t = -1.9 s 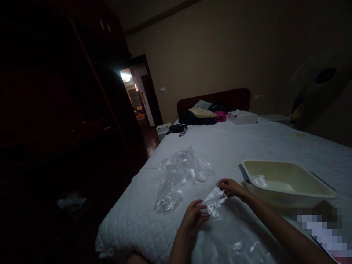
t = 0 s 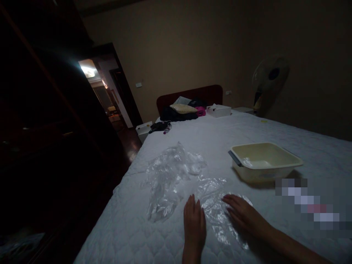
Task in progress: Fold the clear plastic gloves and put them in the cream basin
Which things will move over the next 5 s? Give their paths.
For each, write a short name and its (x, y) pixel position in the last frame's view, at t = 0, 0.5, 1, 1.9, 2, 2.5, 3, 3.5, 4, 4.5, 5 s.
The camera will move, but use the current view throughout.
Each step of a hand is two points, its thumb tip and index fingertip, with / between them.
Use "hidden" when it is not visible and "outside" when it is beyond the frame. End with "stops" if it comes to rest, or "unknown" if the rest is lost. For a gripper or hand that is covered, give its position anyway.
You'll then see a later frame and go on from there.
clear plastic glove: (222, 213) (221, 209) (220, 207) (220, 204) (220, 204) (219, 204) (218, 199) (218, 201) (217, 203) (219, 206) (222, 207)
left hand: (199, 213)/(201, 203) (209, 227)/(215, 223) (210, 229)/(215, 224) (210, 226)/(214, 224) (210, 226)/(215, 225) (210, 227)/(214, 225) (210, 224)/(212, 223) (210, 221)/(212, 217) (210, 219)/(211, 217) (220, 227)/(221, 223) (217, 237)/(220, 227)
right hand: (230, 210)/(222, 201) (225, 232)/(216, 227) (225, 231)/(220, 228) (223, 223)/(219, 222) (222, 222)/(219, 222) (221, 221)/(220, 225) (218, 215)/(218, 220) (218, 209)/(216, 210) (221, 206)/(220, 206) (227, 211)/(223, 210) (236, 238)/(229, 233)

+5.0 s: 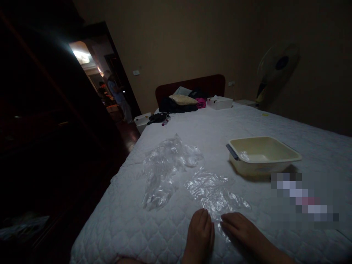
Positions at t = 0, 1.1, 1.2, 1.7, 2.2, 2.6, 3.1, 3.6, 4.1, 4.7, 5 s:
left hand: (208, 225)/(213, 216) (207, 226)/(215, 220) (207, 227)/(214, 219) (207, 223)/(211, 219) (218, 225)/(221, 217) (217, 226)/(221, 219) (218, 227)/(222, 221) (217, 226)/(222, 218) (219, 226)/(223, 218) (230, 236)/(231, 225) (230, 235)/(231, 223)
right hand: (227, 226)/(221, 222) (217, 210)/(214, 209) (216, 210)/(213, 209) (229, 208)/(225, 206) (237, 216)/(228, 213) (234, 222)/(228, 219) (221, 208)/(224, 208) (229, 204)/(228, 206) (242, 210)/(233, 204) (235, 211)/(235, 213) (233, 205)/(233, 209)

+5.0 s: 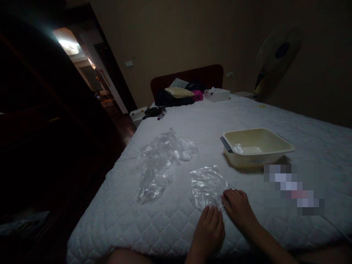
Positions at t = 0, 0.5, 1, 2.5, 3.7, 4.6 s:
left hand: (220, 226)/(222, 215) (221, 226)/(222, 214) (219, 225)/(222, 217) (230, 215)/(228, 201) (231, 219)/(229, 204) (225, 216)/(224, 205)
right hand: (224, 198)/(224, 201) (224, 200)/(220, 198) (218, 195)/(218, 193) (240, 189)/(232, 186) (229, 189)/(225, 190) (217, 187)/(216, 179)

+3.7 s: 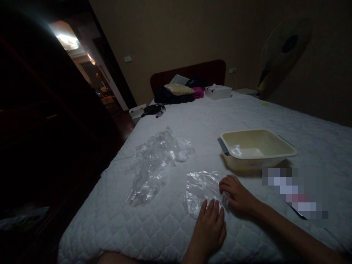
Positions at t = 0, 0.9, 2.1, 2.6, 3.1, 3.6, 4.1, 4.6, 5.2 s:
clear plastic glove: (205, 191) (201, 190) (201, 192) (200, 192) (201, 192) (201, 197) stops
left hand: (225, 226)/(224, 210) (219, 222)/(218, 210) (183, 181)/(184, 185) (183, 182)/(184, 183) (182, 182)/(183, 182) (184, 184)/(185, 184) (182, 187)/(185, 186) (183, 187)/(185, 183) (181, 190)/(185, 184)
right hand: (224, 194)/(221, 195) (212, 191)/(212, 182) (217, 180)/(215, 178) (206, 180)/(214, 178) (215, 177)/(212, 178) (214, 179)/(213, 179) (215, 180)/(213, 181) (211, 185)/(212, 182) (218, 192)/(213, 181)

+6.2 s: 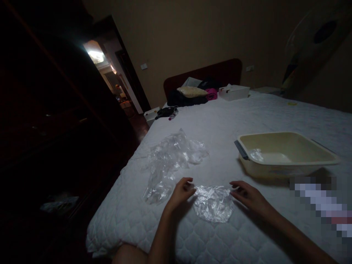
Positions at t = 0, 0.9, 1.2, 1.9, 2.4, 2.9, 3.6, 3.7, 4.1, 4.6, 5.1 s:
clear plastic glove: (213, 202) (215, 206) (214, 211) (213, 212) (214, 210) (220, 212) (212, 199) stops
left hand: (196, 191)/(193, 181) (198, 200)/(199, 191) (196, 201)/(199, 202) (202, 211)/(203, 213) (201, 231)/(207, 212) (205, 243)/(208, 217) (219, 227)/(213, 206) (219, 228)/(213, 206) unknown
right hand: (231, 193)/(229, 186) (228, 201)/(226, 194) (231, 201)/(229, 203) (221, 218)/(215, 196) (216, 243)/(208, 212) (240, 221)/(230, 199) (209, 201)/(206, 186) (210, 202)/(205, 188) (222, 190)/(220, 176) (218, 215)/(209, 197) (223, 193)/(222, 178)

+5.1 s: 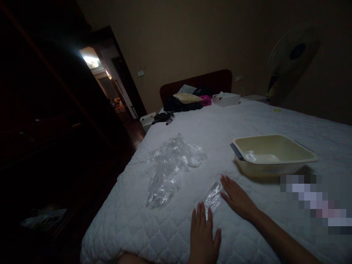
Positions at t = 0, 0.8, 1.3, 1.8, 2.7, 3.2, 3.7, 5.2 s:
clear plastic glove: (213, 198) (214, 212) (214, 213) (210, 199) (213, 199) (213, 196) (212, 197) (243, 188)
left hand: (219, 230)/(212, 209) (206, 215)/(211, 209) (206, 216)/(210, 208) (205, 206)/(208, 210) (206, 202)/(208, 204) (206, 199)/(207, 203) (204, 199)/(207, 202) (243, 191)/(240, 192)
right hand: (222, 193)/(220, 178) (225, 214)/(215, 211) (225, 215)/(213, 206) (217, 203)/(217, 206) (221, 199)/(218, 195) (222, 200)/(220, 197) (224, 211)/(215, 204) (249, 181)/(245, 180)

